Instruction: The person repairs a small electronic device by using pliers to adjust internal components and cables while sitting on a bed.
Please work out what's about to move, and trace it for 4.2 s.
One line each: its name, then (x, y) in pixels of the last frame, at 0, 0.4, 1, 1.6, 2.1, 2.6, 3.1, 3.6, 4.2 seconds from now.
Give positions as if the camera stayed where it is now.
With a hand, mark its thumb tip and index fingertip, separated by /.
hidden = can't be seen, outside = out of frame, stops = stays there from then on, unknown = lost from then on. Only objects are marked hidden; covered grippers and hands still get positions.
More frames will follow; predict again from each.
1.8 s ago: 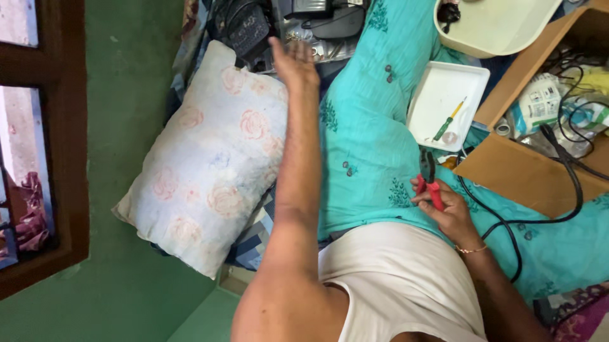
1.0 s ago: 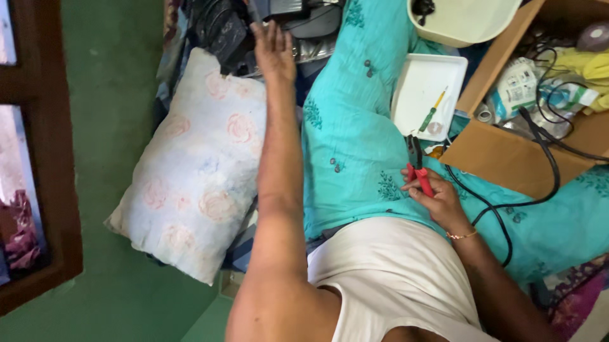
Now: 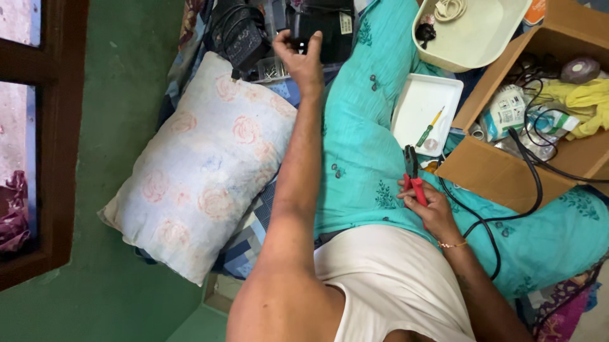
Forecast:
red-handled pliers: (413, 178) (419, 183) (475, 181) (486, 162) (498, 201) (488, 192) (470, 202) (472, 200) (475, 205)
black set-top box with wrapped cord and adapter: (322, 30) (364, 75) (397, 177) (394, 177) (382, 184) (382, 187) (380, 190) (385, 179) (382, 174)
left hand: (316, 34)/(291, 30) (311, 67)/(313, 37) (393, 141)/(430, 149) (407, 144)/(448, 174) (396, 142)/(437, 173) (399, 145)/(441, 175) (397, 145)/(438, 175) (403, 144)/(442, 177) (401, 138)/(436, 175)
right hand: (406, 199)/(400, 195) (410, 203)/(405, 198) (439, 193)/(453, 171) (462, 165)/(481, 145) (518, 197)/(514, 185) (511, 183)/(503, 170) (485, 229)/(474, 206) (486, 227)/(474, 206) (476, 230)/(472, 213)

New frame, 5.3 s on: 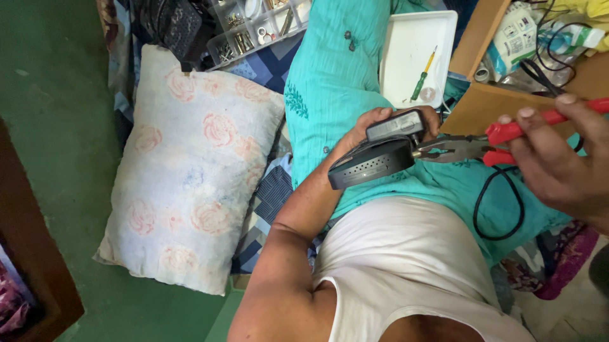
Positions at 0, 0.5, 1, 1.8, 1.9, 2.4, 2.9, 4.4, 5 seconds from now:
red-handled pliers: (493, 145) (486, 148) (475, 174) (440, 145) (440, 141) (444, 145) (439, 147) (434, 175) (460, 143)
black set-top box with wrapped cord and adapter: (373, 161) (372, 161) (370, 158) (355, 142) (355, 141) (356, 147) (358, 157) (380, 167) (401, 152)
left hand: (385, 113)/(434, 135) (382, 110)/(431, 134) (380, 109)/(433, 131) (359, 93)/(415, 107) (358, 93)/(414, 104) (359, 96)/(422, 100) (362, 104)/(432, 104) (375, 117)/(440, 112) (391, 106)/(434, 90)
right hand: (520, 138)/(509, 122) (512, 143)/(505, 132) (488, 208)/(463, 188) (456, 176)/(420, 159) (451, 173)/(418, 154) (442, 162)/(446, 146) (442, 166)/(444, 149) (423, 190)/(418, 178) (441, 168)/(435, 154)

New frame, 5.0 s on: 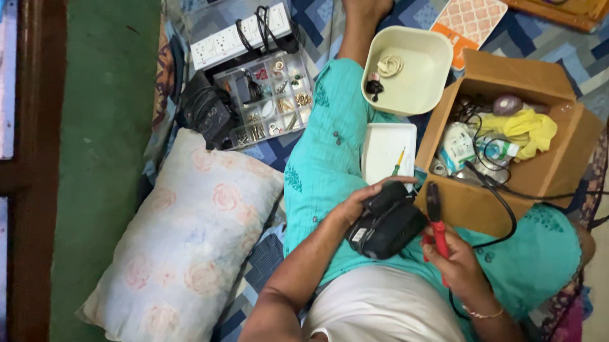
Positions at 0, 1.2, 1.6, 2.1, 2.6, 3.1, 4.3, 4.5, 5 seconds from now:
red-handled pliers: (438, 228) (432, 241) (421, 256) (421, 261) (422, 258) (425, 254) (421, 235) (421, 250) (413, 233)
black set-top box with wrapped cord and adapter: (386, 226) (381, 203) (354, 194) (357, 205) (362, 213) (366, 212) (374, 201) (367, 191) (359, 189)
left hand: (376, 187)/(411, 181) (365, 217)/(358, 177) (334, 217)/(331, 172) (336, 229)/(336, 184) (351, 246)/(332, 188) (351, 238)/(334, 187) (367, 222)/(342, 177) (353, 204)/(343, 168) (350, 206)/(332, 165)
right hand: (424, 248)/(418, 236) (403, 269)/(411, 241) (406, 269)/(415, 251) (401, 277)/(412, 256) (408, 280)/(404, 258) (408, 273)/(406, 251) (407, 262)/(400, 245) (415, 284)/(403, 265) (413, 267)/(399, 244)

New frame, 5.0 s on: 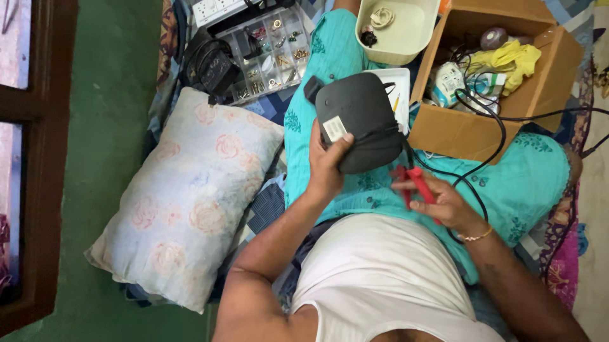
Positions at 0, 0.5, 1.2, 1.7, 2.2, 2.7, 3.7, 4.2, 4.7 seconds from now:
red-handled pliers: (411, 175) (463, 176) (453, 174) (462, 171) (448, 171) (435, 184) (455, 156) (446, 157) (437, 159)
black set-top box with wrapped cord and adapter: (359, 123) (365, 167) (374, 171) (376, 168) (369, 168) (359, 170) (355, 151) (358, 155) (356, 158)
left hand: (350, 136)/(332, 105) (335, 153)/(358, 136) (351, 162)/(377, 158) (352, 161)/(376, 156) (347, 164)/(362, 151) (338, 164)/(347, 143) (331, 144)/(351, 136) (335, 147)/(351, 135) (335, 151)/(349, 133)
right hand: (413, 206)/(399, 187) (459, 193)/(459, 173) (486, 170)/(469, 158) (494, 164)/(484, 152) (482, 176)/(472, 163) (463, 204)/(449, 183) (477, 162)/(482, 162) (478, 163)/(477, 159) (468, 174)/(457, 160)

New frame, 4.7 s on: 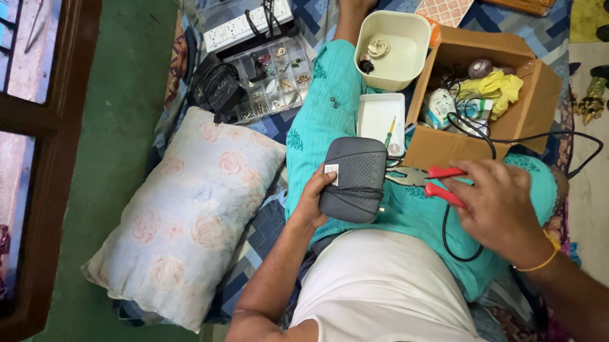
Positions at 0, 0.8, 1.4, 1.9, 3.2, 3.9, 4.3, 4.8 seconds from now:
red-handled pliers: (430, 181) (430, 176) (437, 172) (436, 172) (427, 176) (424, 179) (443, 177) (429, 191)
black set-top box with wrapped cord and adapter: (353, 180) (352, 176) (354, 178) (355, 179) (356, 180) (356, 179) (348, 170) (346, 168)
left hand: (333, 172)/(345, 156) (330, 172)/(343, 156) (331, 174)/(345, 162) (332, 173)/(345, 159) (338, 176)/(345, 158) (339, 178)/(342, 159) (323, 169)/(332, 152) (322, 168)/(332, 152)
right hand: (460, 195)/(450, 181) (462, 191)/(452, 182) (469, 176)/(467, 173) (466, 174)/(466, 171) (458, 199)/(444, 182) (445, 202)/(433, 180) (469, 191)/(461, 185) (456, 198)/(454, 194)

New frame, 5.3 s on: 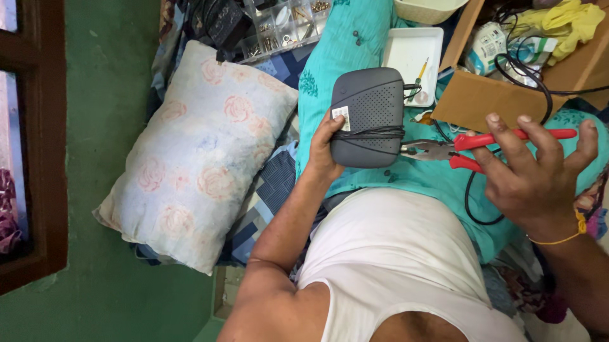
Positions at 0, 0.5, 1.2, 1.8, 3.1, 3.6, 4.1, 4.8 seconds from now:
red-handled pliers: (456, 151) (454, 152) (446, 165) (439, 165) (445, 175) (454, 168) (450, 166) (448, 166)
left hand: (339, 118)/(350, 96) (343, 119)/(353, 95) (343, 122)/(354, 99) (341, 118)/(357, 99) (329, 112)/(355, 103) (334, 117)/(355, 109) (335, 117)/(356, 109) (342, 118)/(357, 103)
right hand: (488, 158)/(486, 152) (486, 157)/(483, 156) (467, 185)/(458, 172) (457, 194)/(449, 174) (455, 203)/(449, 182) (482, 182)/(477, 177) (478, 180)/(472, 176) (480, 181)/(467, 174)

